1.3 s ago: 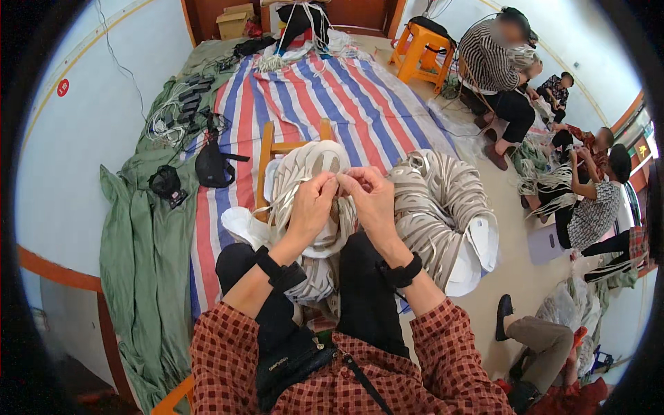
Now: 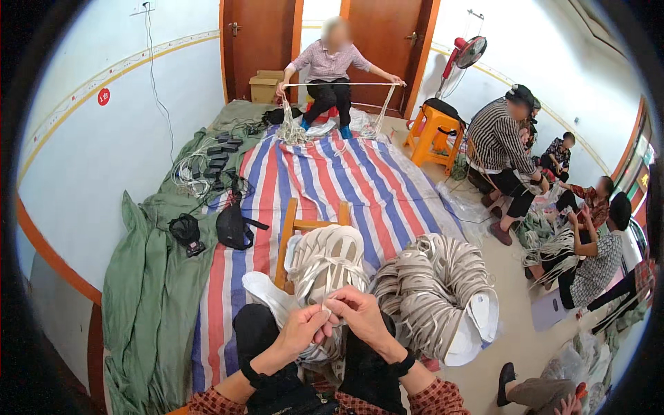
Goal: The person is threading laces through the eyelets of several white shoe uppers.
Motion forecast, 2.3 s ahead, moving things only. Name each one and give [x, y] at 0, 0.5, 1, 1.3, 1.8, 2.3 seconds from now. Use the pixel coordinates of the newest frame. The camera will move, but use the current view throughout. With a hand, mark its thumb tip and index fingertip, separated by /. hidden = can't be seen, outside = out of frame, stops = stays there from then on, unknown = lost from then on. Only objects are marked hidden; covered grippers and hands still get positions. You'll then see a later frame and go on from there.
white shoelace: [328, 296] [324, 302] [308, 308] [305, 305] [325, 302] [307, 320]
left hand: [326, 311]/[334, 324] [309, 339]/[315, 350] [229, 407]/outside [244, 397]/[251, 400] [270, 398]/[270, 413] outside
right hand: [332, 301]/[329, 301] [347, 262]/[355, 258] [347, 269]/[352, 276] [331, 285]/[336, 274] [355, 279]/[357, 274] [356, 284]/[358, 270]

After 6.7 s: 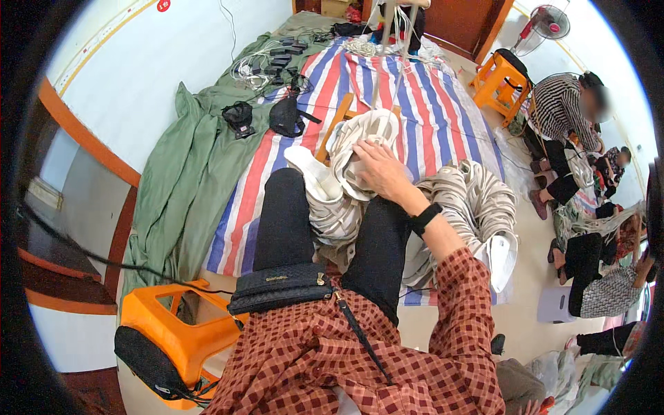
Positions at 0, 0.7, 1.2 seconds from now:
white shoelace: [358, 140] [401, 169] [399, 181]
right hand: [362, 169]/[358, 144] [465, 216]/[454, 210] [423, 204]/[419, 211]

